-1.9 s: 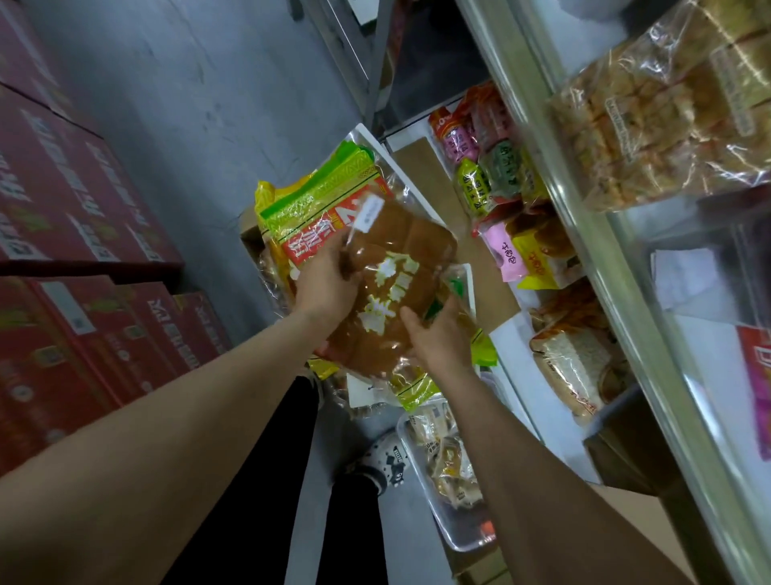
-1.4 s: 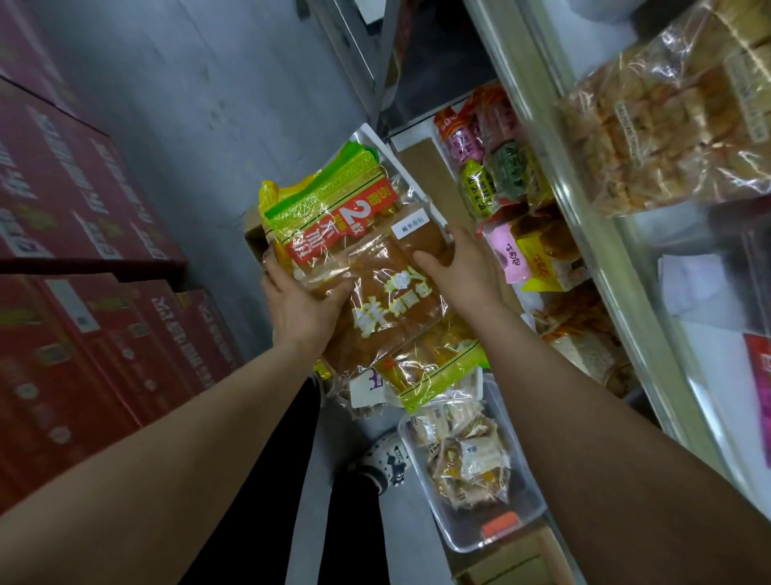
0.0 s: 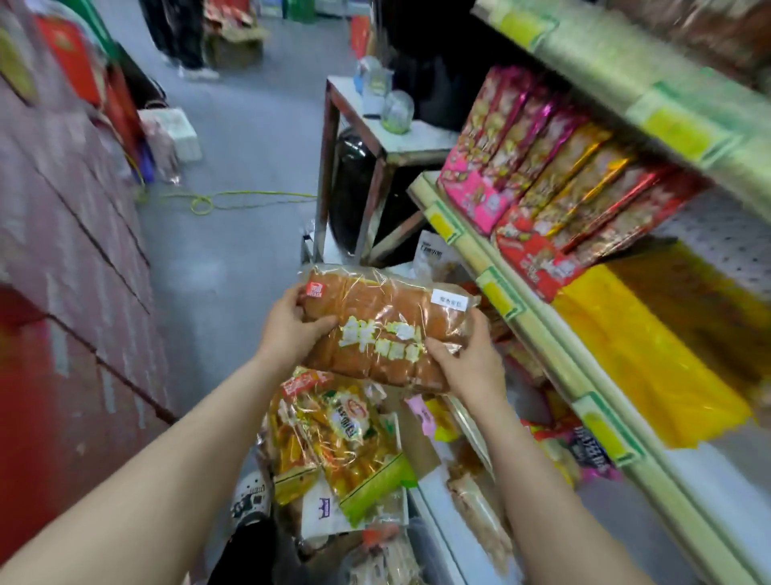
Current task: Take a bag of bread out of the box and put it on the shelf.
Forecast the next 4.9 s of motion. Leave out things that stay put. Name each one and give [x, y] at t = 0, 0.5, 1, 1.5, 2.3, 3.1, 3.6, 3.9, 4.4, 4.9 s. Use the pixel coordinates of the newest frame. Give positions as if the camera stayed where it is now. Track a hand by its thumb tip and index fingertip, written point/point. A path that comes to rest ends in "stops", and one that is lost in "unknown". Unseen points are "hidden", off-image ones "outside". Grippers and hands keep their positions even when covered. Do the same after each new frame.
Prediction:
clear pack of brown bread: [383, 328] [442, 193] outside outside outside outside outside outside stops
left hand: [339, 319]/[316, 289] [380, 159]/[345, 103] outside outside outside outside outside outside [347, 189]/[361, 160] [316, 354]/[324, 333]
right hand: [432, 337]/[469, 302] [533, 205]/[597, 144] outside outside [684, 20]/outside [712, 51]/outside [697, 24]/outside outside [402, 238]/[414, 187] [372, 394]/[380, 361]

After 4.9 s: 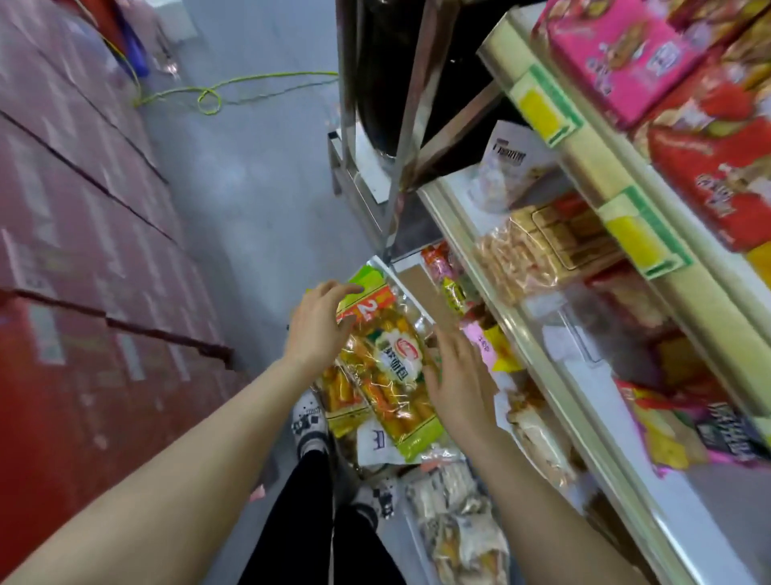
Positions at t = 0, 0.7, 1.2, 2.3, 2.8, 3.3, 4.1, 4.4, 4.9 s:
green-edged bag of soft bread: [388, 359] [385, 348] [390, 353] [392, 368] [407, 357] [454, 424] hidden hidden hidden
left hand: [353, 318]/[361, 290] [352, 319]/[348, 283] [359, 318]/[346, 285] [321, 331]/[306, 313] [274, 330]/[255, 307] [194, 350]/[125, 253] unknown
right hand: [427, 367]/[437, 324] [411, 394]/[440, 375] [412, 392]/[465, 392] [447, 400]/[478, 402] [502, 386]/[564, 366] [653, 461]/outside unknown

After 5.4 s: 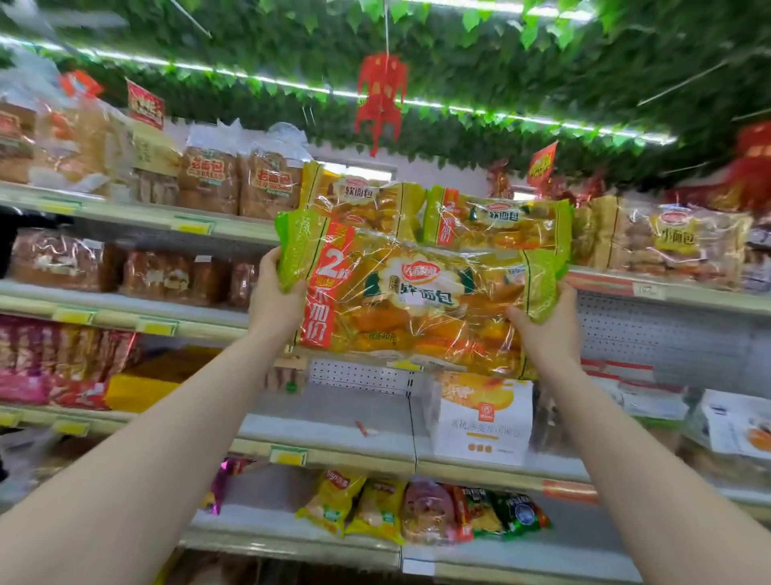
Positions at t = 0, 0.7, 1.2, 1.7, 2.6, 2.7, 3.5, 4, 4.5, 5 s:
green-edged bag of soft bread: [419, 296] [529, 221] [521, 204] [513, 219] [509, 222] [508, 221] [519, 225] [519, 225] hidden hidden
left hand: [302, 279]/[281, 247] [443, 212]/[423, 186] [449, 191]/[436, 168] [447, 226]/[433, 190] [473, 244]/[497, 206] [473, 244]/[497, 207] [490, 258]/[497, 236] [414, 342]/[417, 327] [230, 421]/[234, 404] [16, 492]/[27, 468]
right hand: [510, 304]/[559, 278] [603, 226]/[646, 205] [584, 206]/[619, 187] [568, 232]/[599, 207] [537, 255]/[545, 210] [538, 254]/[544, 211] [521, 258]/[528, 232] [443, 339]/[442, 321] [281, 421]/[278, 397] [98, 495]/[95, 470]

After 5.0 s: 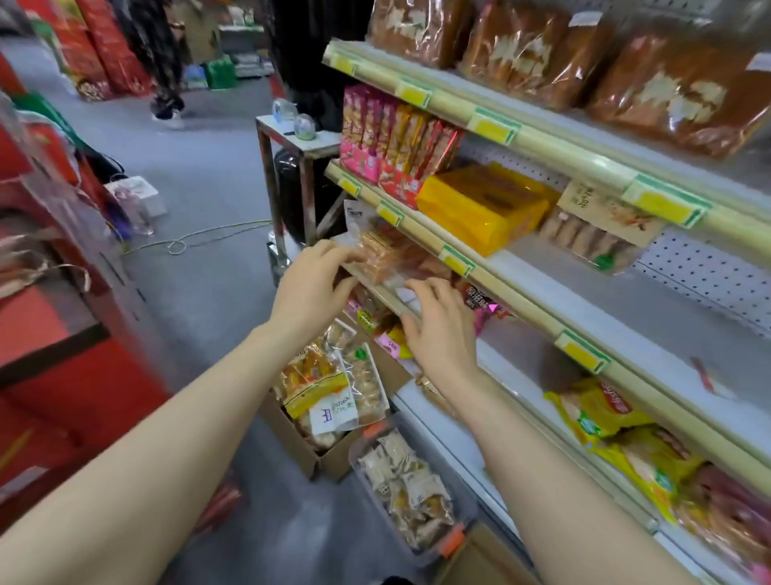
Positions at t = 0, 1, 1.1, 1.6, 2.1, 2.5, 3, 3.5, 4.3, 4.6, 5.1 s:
yellow bag of soft bread: [308, 374] [308, 374] [308, 374] [308, 374] [294, 353] [296, 355] [292, 344] [323, 339] [323, 356] stops
left hand: [352, 278]/[362, 258] [270, 263]/[273, 253] [271, 277]/[274, 267] [275, 341]/[274, 330] [286, 360]/[271, 351] [273, 363]/[268, 364] [274, 349]/[274, 347] [313, 340]/[314, 334] [305, 348]/[296, 353] [319, 331]/[316, 322] [314, 355]/[302, 338]
right hand: [408, 314]/[409, 286] [317, 275]/[317, 264] [318, 284]/[319, 274] [313, 336]/[317, 328] [306, 359]/[312, 343] [304, 358]/[312, 345] [286, 346]/[300, 333] [332, 341]/[344, 332] [345, 364]/[350, 352] [336, 370]/[342, 366] [340, 343]/[364, 329]

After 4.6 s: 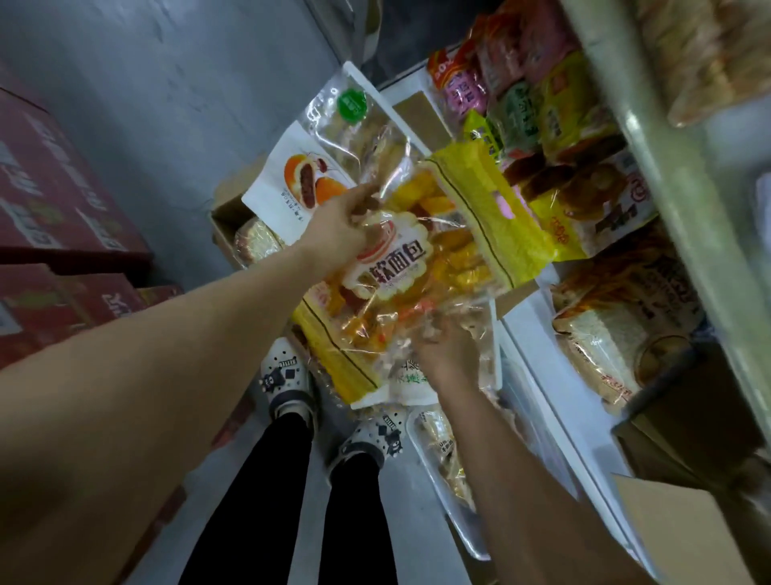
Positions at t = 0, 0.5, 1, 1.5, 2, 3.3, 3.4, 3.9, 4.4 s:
yellow bag of soft bread: [410, 259] [395, 262] [387, 265] [382, 278] [371, 274] hidden hidden hidden hidden
left hand: [382, 224]/[376, 182] [361, 271]/[332, 215] [318, 271]/[299, 270] [317, 267]/[304, 259] [239, 261]/[169, 198] unknown
right hand: [415, 330]/[426, 311] [433, 256]/[500, 220] [429, 250]/[511, 220] [450, 252]/[512, 243] [502, 282]/[584, 235] unknown

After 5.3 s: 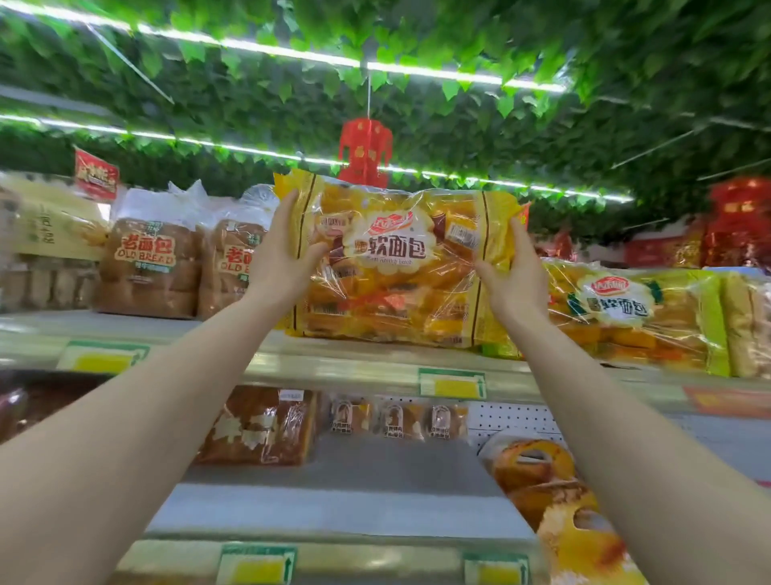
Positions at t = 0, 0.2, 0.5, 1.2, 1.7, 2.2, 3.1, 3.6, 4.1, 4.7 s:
yellow bag of soft bread: [395, 263] [386, 285] [386, 291] [379, 291] [380, 289] [386, 291] hidden hidden hidden hidden
left hand: [325, 238]/[291, 183] [328, 269]/[299, 219] [342, 298]/[322, 240] [354, 321]/[371, 273] [337, 333]/[363, 270] [347, 327]/[362, 286] outside outside outside outside
right hand: [478, 256]/[517, 213] [468, 286]/[499, 244] [468, 324]/[470, 267] [422, 326]/[419, 268] [436, 348]/[433, 276] [448, 335]/[442, 286] outside outside outside outside

